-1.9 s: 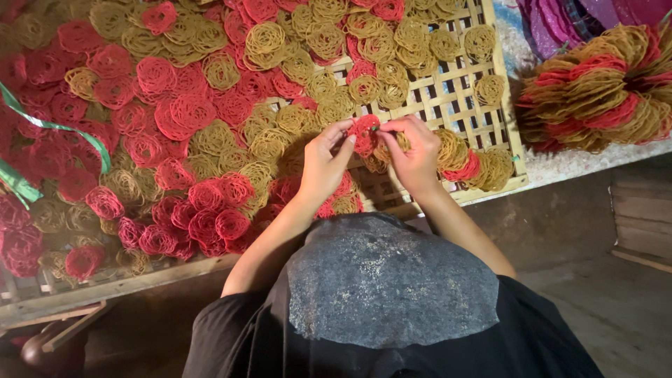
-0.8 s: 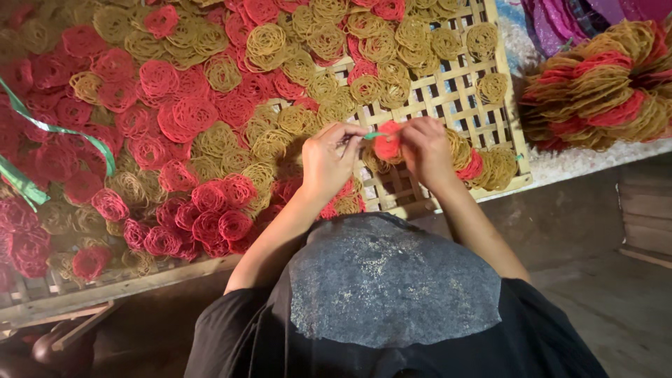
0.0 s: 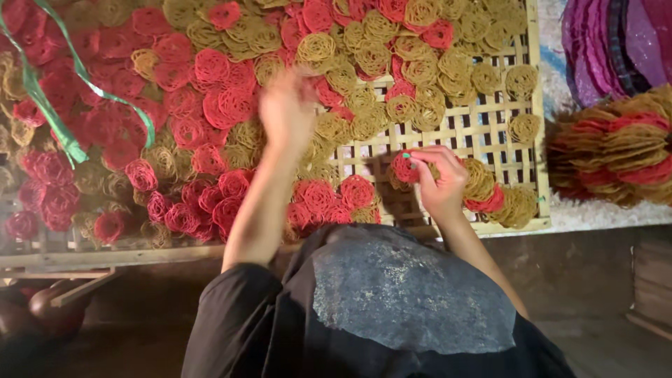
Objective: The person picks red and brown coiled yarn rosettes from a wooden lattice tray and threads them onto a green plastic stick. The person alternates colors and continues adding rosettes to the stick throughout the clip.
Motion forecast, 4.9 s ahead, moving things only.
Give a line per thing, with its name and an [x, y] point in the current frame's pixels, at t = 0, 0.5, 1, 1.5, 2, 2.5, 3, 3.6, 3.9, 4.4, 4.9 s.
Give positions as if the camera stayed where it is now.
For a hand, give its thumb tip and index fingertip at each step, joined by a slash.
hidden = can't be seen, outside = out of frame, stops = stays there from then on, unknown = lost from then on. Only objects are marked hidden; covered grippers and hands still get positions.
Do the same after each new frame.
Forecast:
red coiled rosette: [211, 66] [323, 100] [393, 148] [395, 153] [402, 168] [415, 171] [414, 161] hidden hidden hidden hidden
red coiled rosette: [357, 191] [357, 191] [357, 191] [357, 191] [360, 189] [362, 188] [365, 186] [382, 157] [388, 159] [396, 165] [419, 174]
left hand: [304, 95]/[303, 80] [305, 104]/[311, 96] [384, 151]/[392, 142] [382, 160]/[399, 147] [394, 162]/[399, 156] [406, 157]/[393, 149] [366, 199]/[375, 172] [370, 144]/[374, 144] [375, 148]/[382, 147] [384, 165]/[387, 159] [403, 161]/[402, 154]
right hand: [415, 160]/[414, 157] [409, 156]/[405, 152] [405, 158]/[408, 149] [407, 159]/[414, 143] [412, 167]/[413, 151] [409, 167]/[418, 151] [422, 165]/[416, 158] [397, 165]/[399, 158] [395, 174]/[396, 162] [408, 179]/[408, 162] [407, 168]/[414, 147]

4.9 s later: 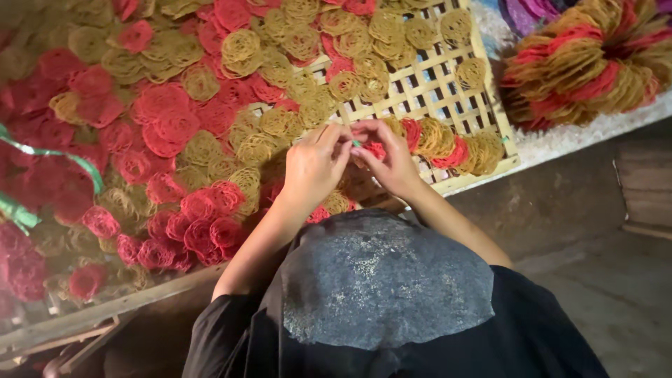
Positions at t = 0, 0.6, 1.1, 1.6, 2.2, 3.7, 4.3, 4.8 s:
red coiled rosette: [372, 152] [356, 146] [355, 154] [356, 151] [359, 156] hidden hidden hidden
brown coiled rosette: [302, 88] [302, 88] [294, 89] [331, 131] [353, 144] [352, 150] hidden hidden
brown coiled rosette: [344, 86] [344, 86] [344, 86] [344, 86] [344, 86] [337, 119] [353, 137] [353, 154]
left hand: [349, 145]/[346, 138] [289, 107]/[292, 84] [290, 94]/[296, 76] [325, 124]/[324, 122] [341, 140]/[344, 133] [326, 114]/[335, 108] [341, 133]/[344, 126] [342, 140]/[339, 135]
right hand: [356, 150]/[358, 128] [365, 139]/[363, 137] [355, 142]/[354, 140] [348, 139]/[346, 132] [363, 140]/[358, 131] [353, 129]/[355, 124] [368, 137]/[360, 124] [352, 143]/[353, 135]

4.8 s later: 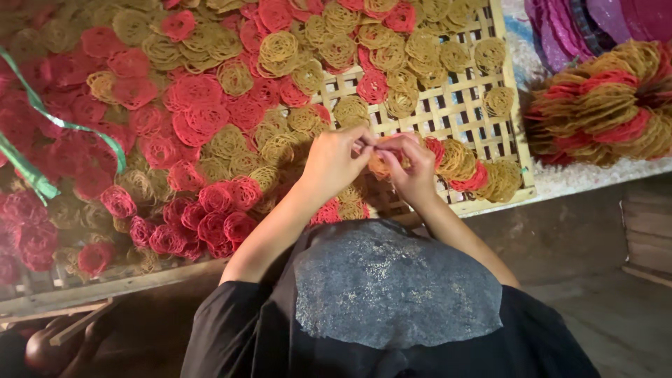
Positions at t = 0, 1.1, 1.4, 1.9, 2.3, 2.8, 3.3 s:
brown coiled rosette: hidden [360, 131] [366, 133] [366, 134] [368, 137] [370, 135] [384, 146]
left hand: [372, 148]/[370, 142] [347, 128]/[355, 127] [358, 136]/[363, 130] [361, 138]/[360, 128] [361, 137]/[360, 130] [359, 142]/[367, 131] [371, 141]/[368, 136]
right hand: [380, 152]/[382, 144] [382, 142]/[382, 139] [382, 144]/[381, 139] [382, 143]/[380, 135] [378, 146]/[380, 138] [379, 145]/[378, 140] [401, 150]/[390, 138]

